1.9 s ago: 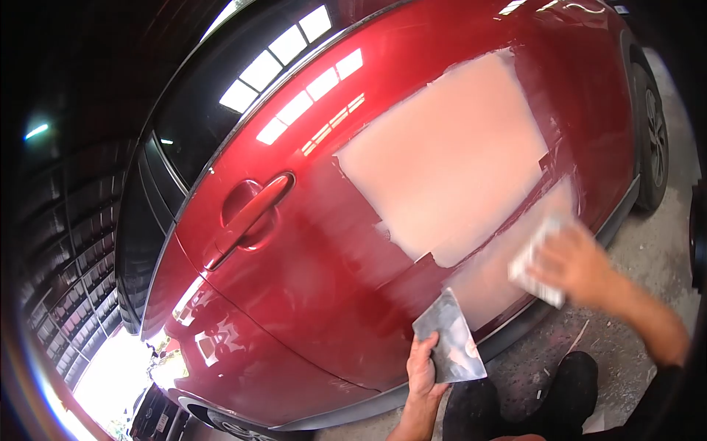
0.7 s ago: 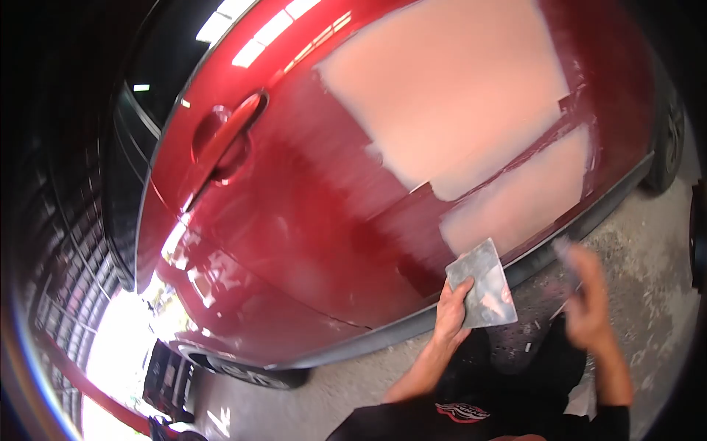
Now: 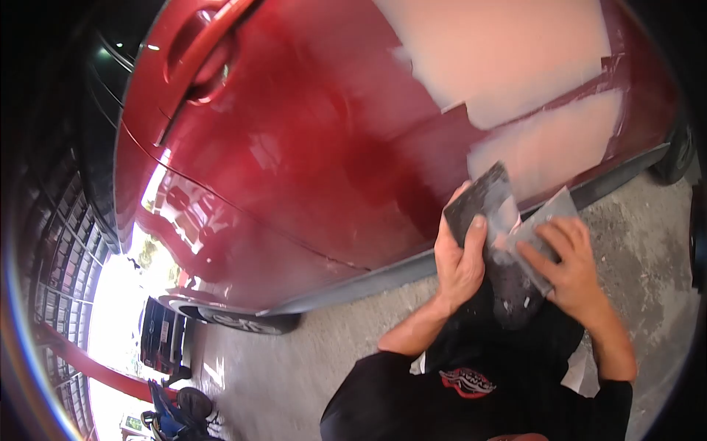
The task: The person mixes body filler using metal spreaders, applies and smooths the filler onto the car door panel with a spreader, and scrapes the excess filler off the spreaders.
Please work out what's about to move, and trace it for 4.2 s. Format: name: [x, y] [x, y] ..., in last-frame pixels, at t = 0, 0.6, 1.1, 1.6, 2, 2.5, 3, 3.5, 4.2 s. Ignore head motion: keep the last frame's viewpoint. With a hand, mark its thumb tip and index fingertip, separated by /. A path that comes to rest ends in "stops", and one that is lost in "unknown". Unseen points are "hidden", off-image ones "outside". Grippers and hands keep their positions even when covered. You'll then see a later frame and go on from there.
metal filler spreader: [484, 212] [459, 309] [460, 308] [460, 309] [460, 308] [460, 307] [459, 307] [458, 306] [490, 283]
metal filler spreader: [545, 239] [536, 120] [522, 110] [545, 103] [570, 97] [576, 91] [595, 91] [611, 94] [643, 177]
left hand: [477, 218]/[460, 187] [452, 299]/[460, 297] [454, 300]/[462, 298] [455, 300]/[464, 299] [456, 301]/[463, 298] [457, 301]/[464, 299] [457, 299]/[465, 299] [454, 301]/[462, 301] [488, 275]/[493, 261]
right hand: [545, 277]/[528, 248] [521, 149]/[511, 118] [509, 139]/[497, 111] [536, 132]/[524, 103] [560, 122]/[550, 96] [567, 118]/[559, 92] [583, 112]/[579, 88] [599, 112]/[597, 90] [636, 190]/[646, 158]

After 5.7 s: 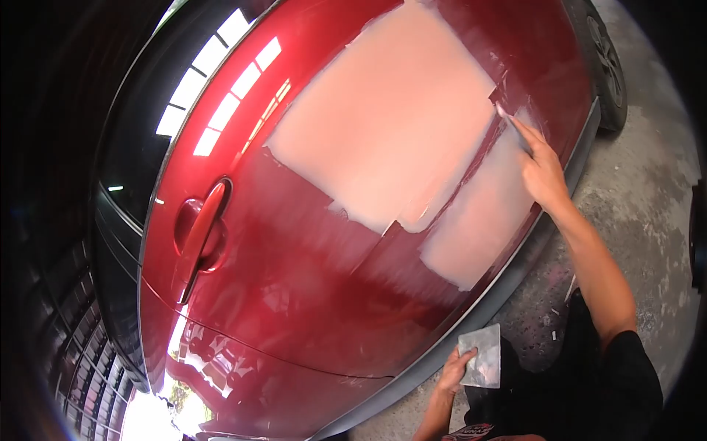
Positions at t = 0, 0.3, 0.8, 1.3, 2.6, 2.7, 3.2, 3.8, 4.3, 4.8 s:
metal filler spreader: [481, 357] [485, 369] [485, 370] [482, 373] [476, 377] [475, 371] [457, 315] [454, 298] [480, 375] [480, 373]
metal filler spreader: [516, 131] [508, 123] [499, 127] [482, 152] [398, 260] [398, 283] [510, 334] [509, 325] [510, 135] [503, 121]
left hand: [475, 350]/[477, 340] [481, 363]/[485, 357] [479, 364]/[484, 357] [476, 365]/[483, 359] [472, 369]/[482, 359] [471, 360]/[481, 347] [450, 305]/[452, 286] [447, 298]/[446, 275] [478, 368]/[484, 360] [477, 365]/[484, 360]
right hand: [525, 152]/[516, 119] [518, 139]/[506, 109] [505, 152]/[497, 115] [488, 182]/[480, 140] [406, 284]/[395, 239] [412, 307]/[392, 265] [511, 362]/[490, 344] [516, 359]/[482, 342] [521, 164]/[511, 122] [512, 147]/[504, 109]

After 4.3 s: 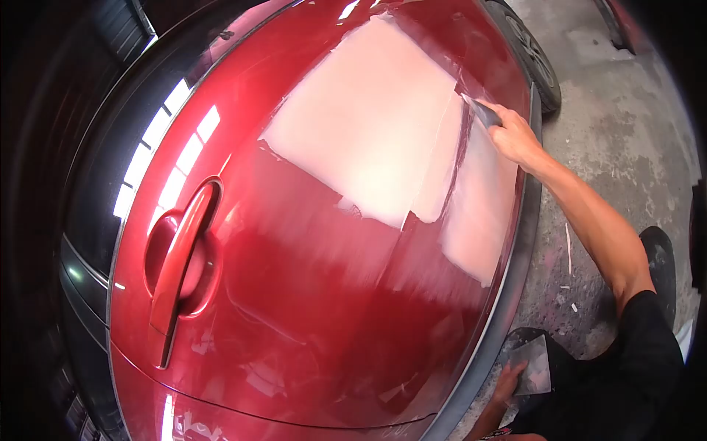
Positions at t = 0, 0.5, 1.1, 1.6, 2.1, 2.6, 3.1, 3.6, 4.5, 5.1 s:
metal filler spreader: [529, 367] [528, 366] [528, 365] [527, 366] [527, 367] [527, 367] [504, 342] [513, 356] [522, 367] [520, 367]
metal filler spreader: [483, 112] [472, 105] [469, 122] [459, 158] [446, 196] [431, 237] [513, 320] [490, 117] [469, 123] [457, 162]
left hand: [525, 361]/[525, 352] [523, 359]/[526, 353] [522, 361]/[526, 353] [522, 361]/[525, 352] [521, 362]/[524, 351] [520, 362]/[523, 351] [501, 339]/[501, 322] [505, 350]/[506, 342] [515, 364]/[520, 358] [514, 364]/[518, 358]
right hand: [501, 133]/[480, 103] [488, 123]/[470, 95] [483, 143]/[463, 111] [473, 182]/[454, 145] [462, 223]/[440, 178] [443, 266]/[424, 215] [530, 352]/[500, 336] [508, 136]/[482, 100] [485, 145]/[463, 114] [476, 191]/[451, 151]

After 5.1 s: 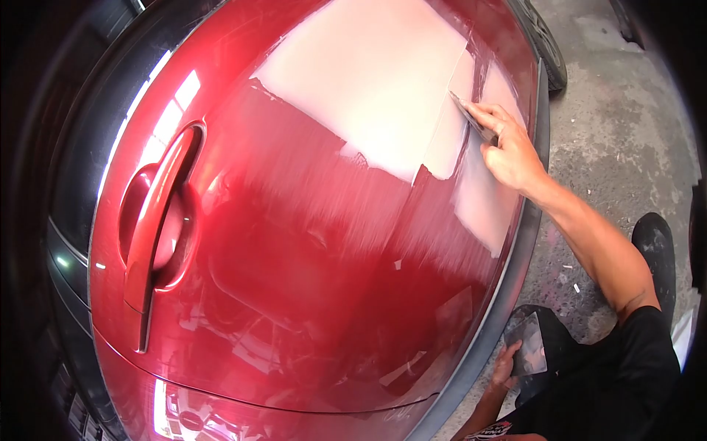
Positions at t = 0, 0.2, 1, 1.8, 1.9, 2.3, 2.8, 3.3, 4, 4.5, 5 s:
metal filler spreader: [526, 346] [526, 346] [526, 346] [532, 310] [510, 317] [532, 347] [531, 346] [532, 346] [530, 347] [501, 328] [535, 349]
metal filler spreader: [472, 118] [469, 131] [449, 198] [567, 310] [574, 264] [488, 59] [482, 59] [468, 91] [425, 236] [545, 223] [482, 64]
left hand: [519, 343]/[523, 337] [518, 343]/[523, 337] [519, 343]/[522, 335] [521, 303]/[525, 291] [502, 311]/[504, 292] [524, 340]/[526, 337] [525, 340]/[527, 336] [526, 341]/[530, 336] [524, 343]/[529, 335] [490, 318]/[486, 300] [530, 343]/[532, 339]
right hand: [492, 150]/[466, 106] [489, 164]/[462, 118] [468, 232]/[442, 173] [580, 331]/[554, 319] [594, 276]/[562, 260] [511, 80]/[486, 52] [499, 78]/[474, 47] [492, 116]/[464, 78] [470, 259]/[414, 214] [572, 240]/[537, 222] [505, 84]/[478, 51]

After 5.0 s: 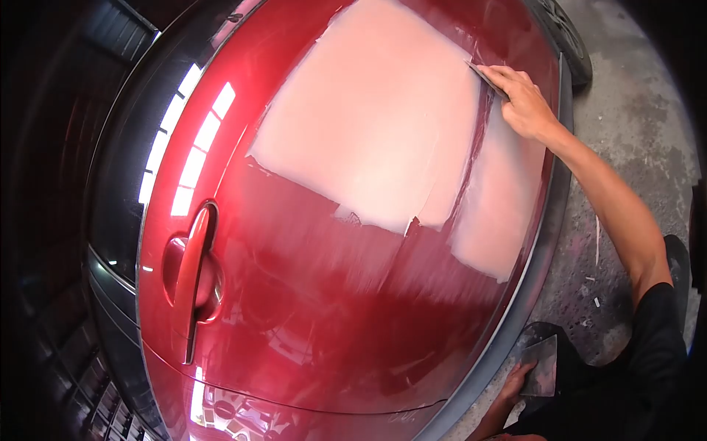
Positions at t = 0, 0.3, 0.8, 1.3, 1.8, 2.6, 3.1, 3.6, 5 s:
metal filler spreader: [539, 367] [538, 367] [537, 368] [527, 367] [520, 354] [534, 374] [534, 375] [534, 375] [533, 352]
metal filler spreader: [488, 83] [478, 114] [452, 190] [484, 329] [533, 137] [487, 109] [470, 166] [453, 221] [405, 201]
left hand: [534, 362]/[538, 357] [532, 361]/[537, 357] [531, 363]/[536, 356] [518, 354]/[522, 342] [512, 351]/[512, 341] [528, 370]/[534, 364] [528, 370]/[535, 362] [528, 371]/[535, 363] [520, 347]/[521, 332]
right hand: [514, 103]/[483, 68] [508, 136]/[474, 99] [485, 210]/[449, 170] [506, 353]/[466, 335] [550, 158]/[530, 119] [511, 134]/[482, 94] [495, 194]/[465, 147] [475, 246]/[444, 194] [434, 225]/[404, 233]

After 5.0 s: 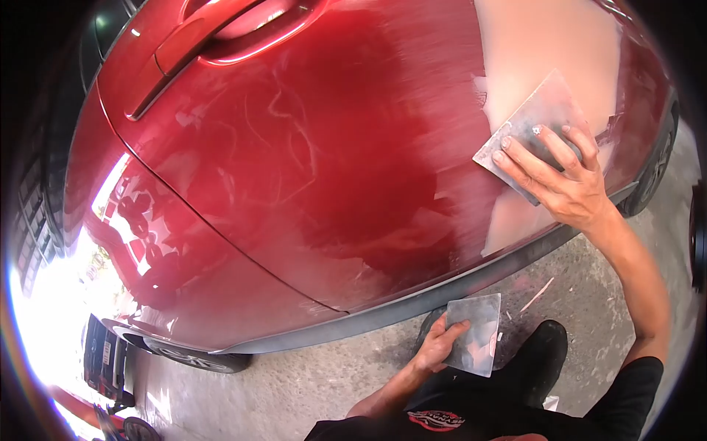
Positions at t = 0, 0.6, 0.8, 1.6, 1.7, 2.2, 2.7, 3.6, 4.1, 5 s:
metal filler spreader: [473, 334] [480, 333] [479, 315] [503, 249] [513, 242] [526, 250] [370, 296] [378, 301] [377, 299] [403, 300]
metal filler spreader: [535, 137] [556, 196] [571, 264] [637, 233] [621, 251] [566, 285] [638, 156] [621, 148] [624, 134] [574, 210]
left hand: [467, 322]/[474, 310] [476, 322]/[482, 310] [475, 307]/[478, 292] [500, 236]/[490, 213] [509, 230]/[494, 205] [525, 251]/[508, 220] [363, 285]/[368, 254] [369, 293]/[375, 264] [366, 292]/[375, 262] [397, 295]/[402, 267]
right hand: [532, 174]/[511, 155] [554, 221]/[544, 195] [561, 297]/[572, 266] [629, 249]/[641, 216] [619, 259]/[628, 229] [560, 314]/[558, 298] [627, 169]/[635, 149] [610, 163]/[618, 141] [625, 152]/[624, 131] [564, 232]/[560, 207]

